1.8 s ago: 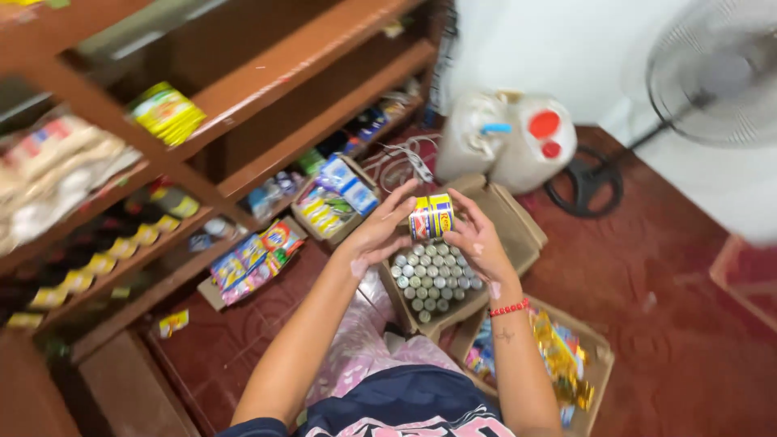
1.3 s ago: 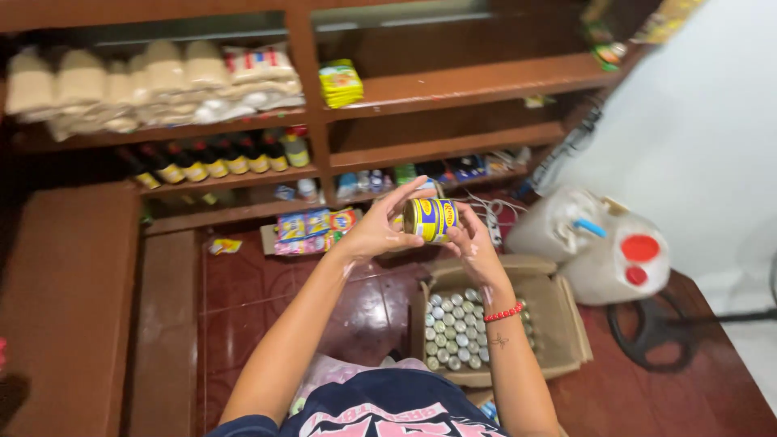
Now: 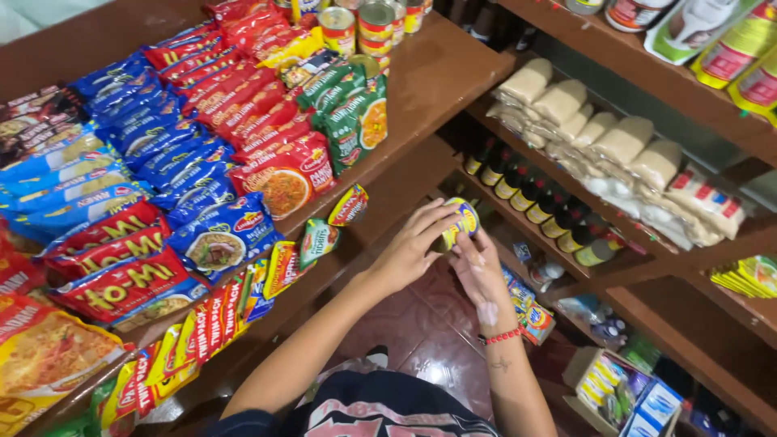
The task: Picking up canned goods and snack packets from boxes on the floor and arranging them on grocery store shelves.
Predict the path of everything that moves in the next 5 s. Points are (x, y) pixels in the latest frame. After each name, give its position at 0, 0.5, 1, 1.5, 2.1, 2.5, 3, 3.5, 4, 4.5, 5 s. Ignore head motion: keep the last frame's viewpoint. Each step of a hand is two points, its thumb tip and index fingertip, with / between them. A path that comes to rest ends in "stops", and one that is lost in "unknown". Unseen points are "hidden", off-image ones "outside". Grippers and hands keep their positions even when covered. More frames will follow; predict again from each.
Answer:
stacked pair of small yellow-and-blue cans: (456, 223) (448, 133) (414, 55) (379, 47) (370, 42) (372, 42) (372, 42) (372, 42) (372, 42) hidden hidden
left hand: (441, 255)/(462, 216) (413, 202)/(412, 156) (440, 123)/(407, 87) (421, 108)/(383, 86) (416, 108)/(377, 82) (427, 130)/(420, 114) (430, 152)/(436, 140) (445, 160)/(453, 145) (476, 238)/(493, 229) (563, 400)/(576, 402) outside
right hand: (465, 234)/(462, 216) (450, 142)/(457, 113) (423, 72)/(419, 27) (390, 67)/(377, 24) (395, 48)/(375, 22) (402, 57)/(391, 33) (414, 85)/(408, 69) (443, 87)/(438, 79) (505, 219)/(501, 213) outside/(604, 435) outside

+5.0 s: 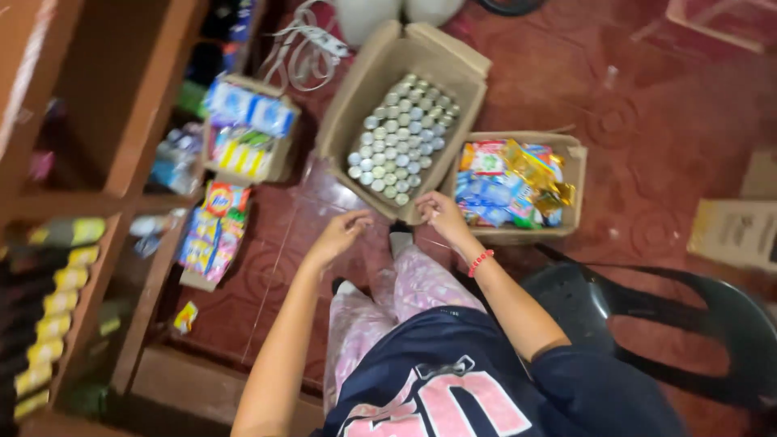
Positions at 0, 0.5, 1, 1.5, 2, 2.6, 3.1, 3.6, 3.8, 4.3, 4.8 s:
yellow Argentina can: hidden hidden hidden hidden (382, 117) (378, 133) (376, 133) (372, 113) (360, 128) (341, 162) (257, 231)
green Fresca tuna can: hidden hidden hidden hidden hidden (404, 112) (405, 111) (403, 104) (393, 117) (385, 161) (288, 204)
left hand: (363, 226)/(370, 214) (364, 181)/(370, 179) (361, 156)/(366, 154) (364, 143)/(369, 130) (371, 133)/(372, 114) (377, 124)/(384, 132) (377, 127)/(384, 132) (367, 104)/(375, 108) (355, 114)/(366, 118) (332, 144)/(350, 130) (223, 230)/(240, 196)
right hand: (427, 217)/(417, 204) (436, 187)/(433, 180) (401, 169)/(400, 165) (390, 151)/(390, 140) (382, 131)/(377, 120) (401, 121)/(409, 111) (398, 118)/(411, 106) (422, 94)/(419, 89) (416, 94)/(408, 92) (394, 138)/(379, 124) (280, 172)/(253, 172)

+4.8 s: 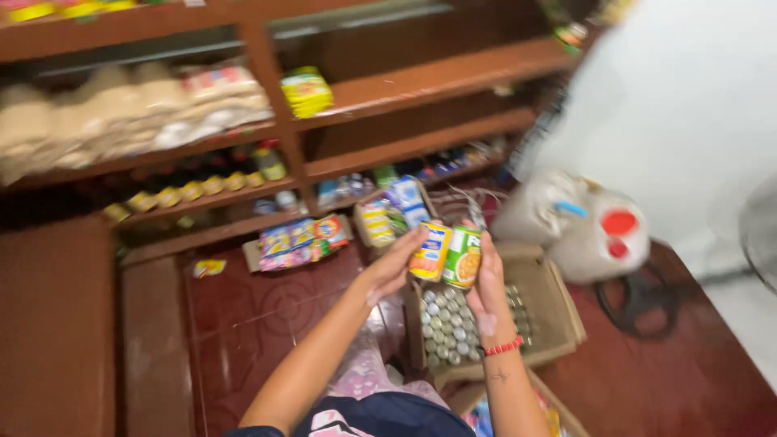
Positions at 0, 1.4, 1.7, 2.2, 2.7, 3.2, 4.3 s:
yellow Argentina can: (429, 251) outside outside outside outside outside outside
green Fresca tuna can: (463, 256) outside outside outside outside outside hidden
left hand: (421, 232)/(440, 228) outside outside outside outside outside outside
right hand: (486, 237)/(462, 225) outside outside outside outside outside outside

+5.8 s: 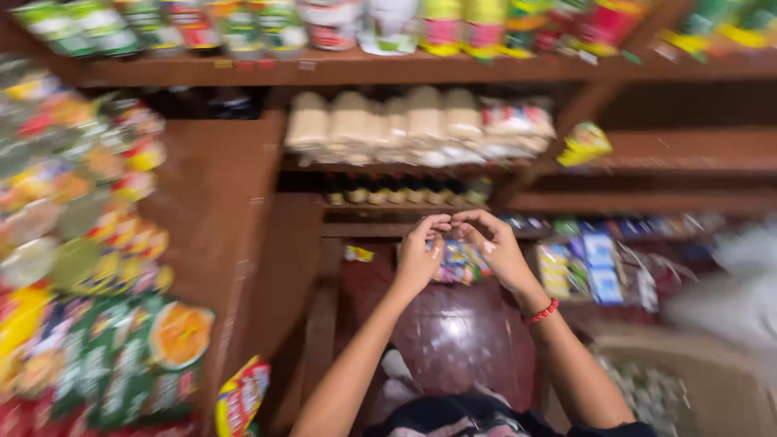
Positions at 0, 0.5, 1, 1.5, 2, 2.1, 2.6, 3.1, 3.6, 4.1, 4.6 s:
green Fresca tuna can: hidden hidden hidden (662, 401) (662, 401) (662, 401) (674, 403) (653, 384) (664, 382) (737, 392) outside
green 555 sardine can: hidden hidden hidden (660, 378) (660, 378) (660, 378) (660, 378) (660, 378) (670, 382) (747, 421) outside
left hand: (440, 236)/(447, 217) (684, 420)/(699, 419) (676, 432)/(681, 431) (648, 383)/(653, 385) (629, 377)/(638, 380) (631, 377)/(640, 380) (652, 385)/(666, 383) (655, 394)/(648, 383) (663, 374)/(659, 384) (738, 375)/(738, 399) outside
right hand: (465, 228)/(457, 220) outside outside (663, 435)/(664, 431) (647, 411)/(657, 404) (650, 407)/(658, 395) (656, 400)/(671, 399) (657, 395)/(664, 393) (662, 380)/(664, 383) (746, 429)/(757, 433) outside

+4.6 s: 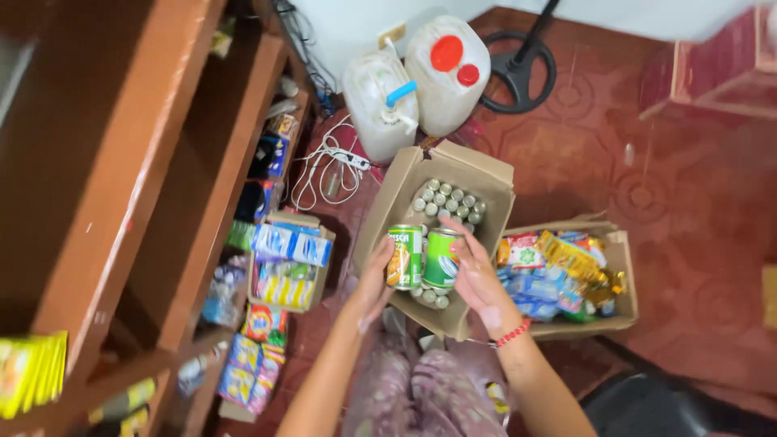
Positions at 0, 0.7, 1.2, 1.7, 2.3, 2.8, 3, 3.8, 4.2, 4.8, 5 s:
green Fresca tuna can: (404, 257) outside outside outside outside outside outside outside outside outside outside
green 555 sardine can: (443, 257) outside outside outside outside outside stops
left hand: (389, 240)/(406, 234) outside/(279, 400) outside outside outside outside outside outside outside outside outside
right hand: (454, 241)/(443, 220) (345, 425)/(310, 372) outside outside outside outside outside outside outside outside outside

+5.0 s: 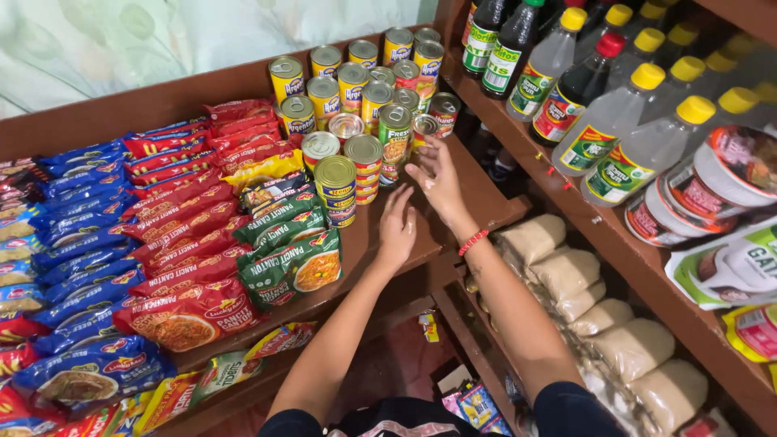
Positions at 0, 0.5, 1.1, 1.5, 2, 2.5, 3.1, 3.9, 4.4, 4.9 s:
left hand: (412, 208)/(408, 187) (451, 294)/(469, 286) outside outside outside outside outside outside outside outside
right hand: (407, 168)/(424, 138) (477, 284)/(477, 274) outside outside outside outside outside outside outside outside

